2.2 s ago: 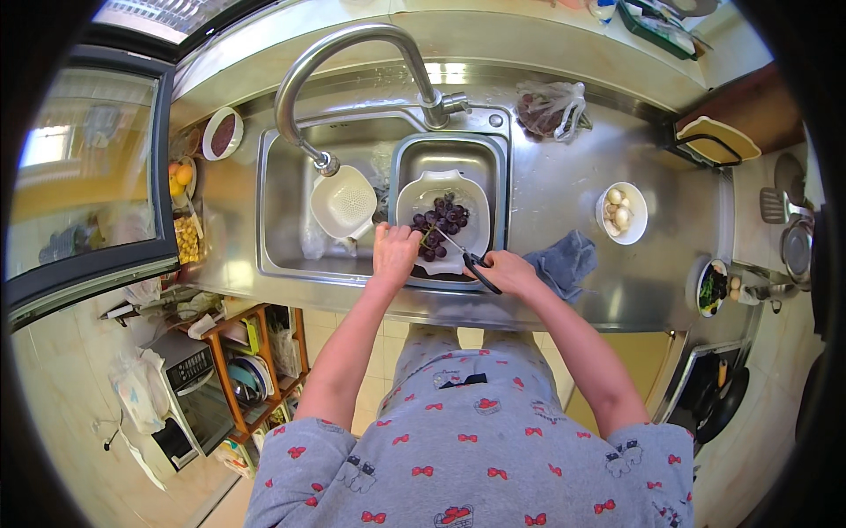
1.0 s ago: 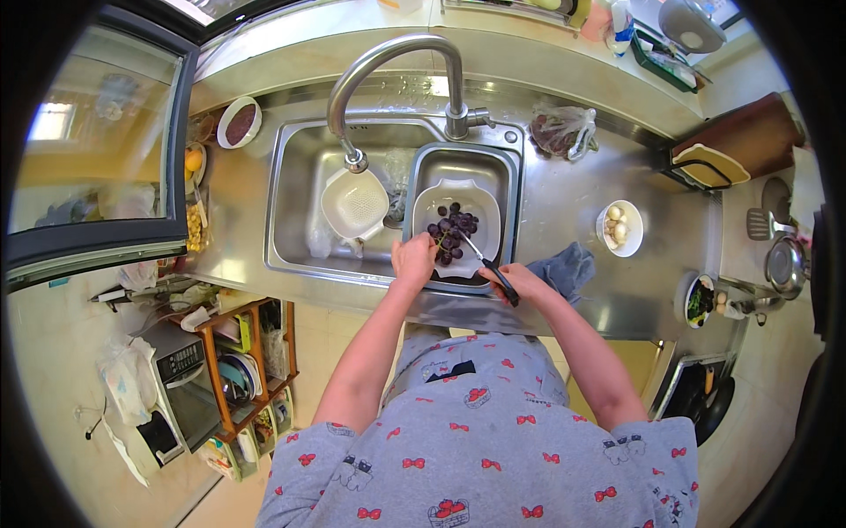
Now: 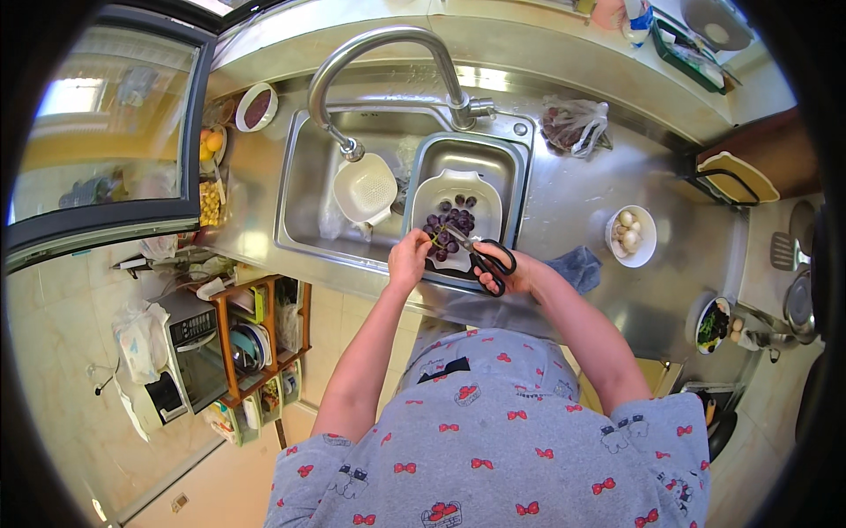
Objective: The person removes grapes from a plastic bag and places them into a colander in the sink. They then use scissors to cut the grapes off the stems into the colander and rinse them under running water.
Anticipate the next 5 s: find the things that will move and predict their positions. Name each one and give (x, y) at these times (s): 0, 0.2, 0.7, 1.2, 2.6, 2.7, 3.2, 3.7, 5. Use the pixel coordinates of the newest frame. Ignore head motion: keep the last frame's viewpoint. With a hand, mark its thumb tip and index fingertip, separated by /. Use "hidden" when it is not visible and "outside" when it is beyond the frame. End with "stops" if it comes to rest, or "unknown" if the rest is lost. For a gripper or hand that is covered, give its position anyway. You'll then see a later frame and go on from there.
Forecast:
black-handled scissors: (481, 257) (478, 255) (494, 260) (492, 262) (496, 265) (493, 265) (489, 264) (498, 260) (483, 261)
grape bunch stem: (442, 238) (442, 234) (446, 229) (452, 230) (449, 226) (449, 226) (448, 225) (447, 224) (455, 224)
left hand: (429, 243)/(425, 241) (431, 239)/(427, 237) (433, 233)/(429, 231) stops
right hand: (475, 242)/(479, 272) (468, 245)/(479, 269) (486, 268)/(510, 284) (480, 268)/(508, 283) (487, 273)/(513, 279) (487, 275)/(514, 278) (484, 277)/(511, 279) (491, 273)/(516, 278) (475, 271)/(499, 285)

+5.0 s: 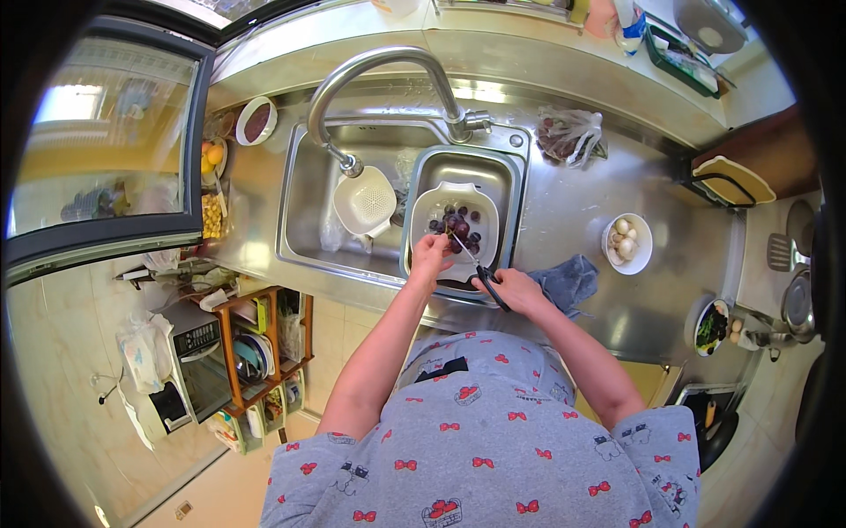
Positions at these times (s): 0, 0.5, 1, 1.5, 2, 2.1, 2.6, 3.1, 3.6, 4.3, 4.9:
right hand: (474, 282)/(498, 294) (478, 281)/(502, 287) (475, 268)/(487, 295) (464, 259)/(474, 284) (481, 269)/(490, 295) (479, 267)/(487, 295) (474, 265)/(484, 290) (479, 274)/(495, 294) (479, 268)/(494, 289) (474, 265)/(485, 293) (477, 268)/(488, 297)

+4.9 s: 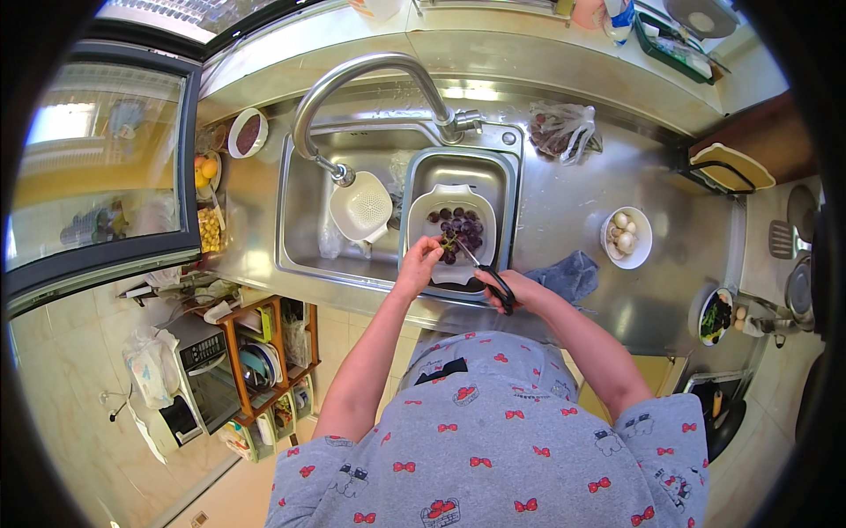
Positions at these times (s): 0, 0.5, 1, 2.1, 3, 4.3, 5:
left hand: (440, 250)/(440, 251) (444, 252)/(441, 253) (454, 240)/(447, 247) (441, 245)/(435, 241) (441, 243)/(435, 240) (444, 244)/(439, 243) (433, 244)/(431, 241)
right hand: (475, 270)/(488, 297) (471, 275)/(490, 297) (473, 279)/(495, 291) (475, 275)/(502, 273) (471, 269)/(493, 281) (467, 260)/(482, 286) (473, 270)/(495, 283)

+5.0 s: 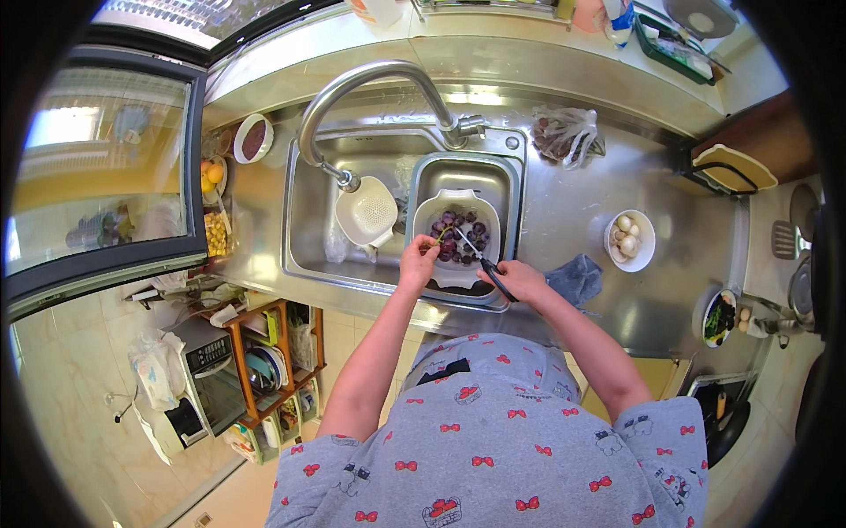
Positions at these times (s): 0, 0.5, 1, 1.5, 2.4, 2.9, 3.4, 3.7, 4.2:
right hand: (478, 274)/(500, 286) (479, 278)/(503, 284) (480, 271)/(497, 291) (476, 260)/(482, 288) (481, 257)/(482, 289) (473, 277)/(498, 285) (474, 286)/(500, 295) (474, 286)/(498, 299) (469, 285)/(495, 305)

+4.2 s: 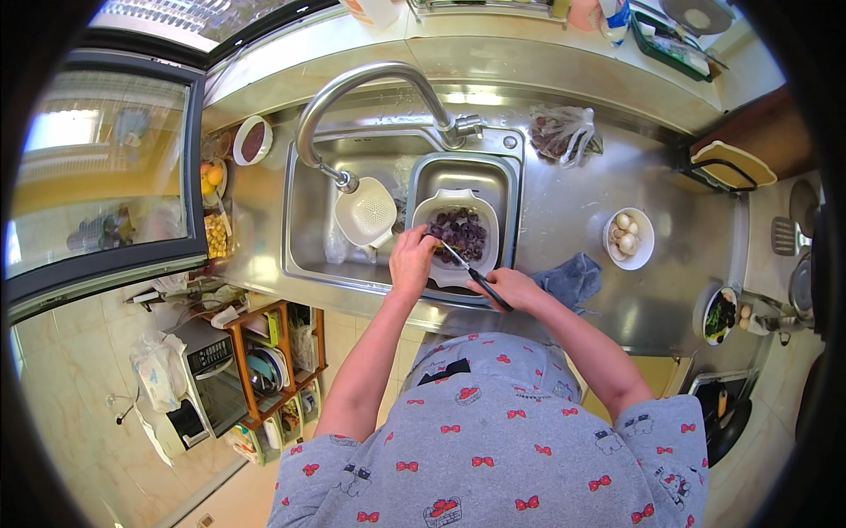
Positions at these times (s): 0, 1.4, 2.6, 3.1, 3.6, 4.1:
left hand: (432, 249)/(434, 243) (432, 248)/(431, 231) (425, 245)/(423, 233) (424, 250)/(426, 227) (436, 247)/(440, 234) (430, 237)/(429, 231)
right hand: (468, 285)/(494, 304) (465, 264)/(472, 293) (476, 246)/(473, 284) (475, 250)/(474, 286) (473, 253)/(476, 284) (470, 259)/(478, 288)

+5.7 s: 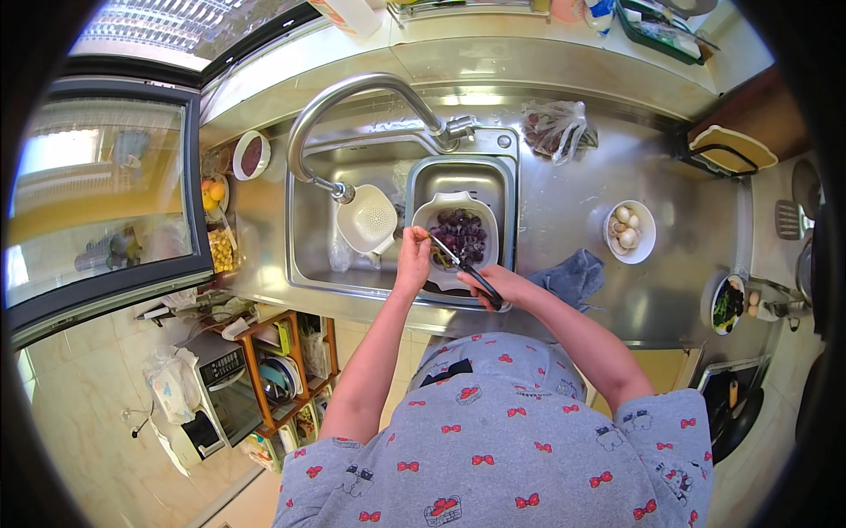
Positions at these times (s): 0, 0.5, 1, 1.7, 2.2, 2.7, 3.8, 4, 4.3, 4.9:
black-handled scissors: (467, 269) (467, 268) (480, 260) (476, 274) (476, 270) (477, 283) (499, 275) (506, 269) (499, 283) (475, 318)
grape bunch stem: (438, 249) (438, 249) (437, 247) (441, 248) (435, 245) (419, 238) (374, 262) (349, 261) (332, 212) (346, 180)
left hand: (427, 240)/(424, 234) (428, 238)/(425, 233) (426, 235)/(422, 230) (433, 239)/(429, 235) (421, 232)/(418, 228) (400, 225)/(401, 225) (362, 249)/(367, 249) (340, 249)/(343, 249) (320, 206)/(315, 202) (454, 235)/(461, 229)
right hand: (458, 275)/(479, 296) (457, 272)/(478, 294) (468, 269)/(487, 289) (468, 274)/(485, 300) (467, 276)/(487, 297) (470, 287)/(486, 309) (492, 279)/(502, 299) (498, 271)/(503, 292) (494, 270)/(488, 291) (466, 314)/(460, 328)

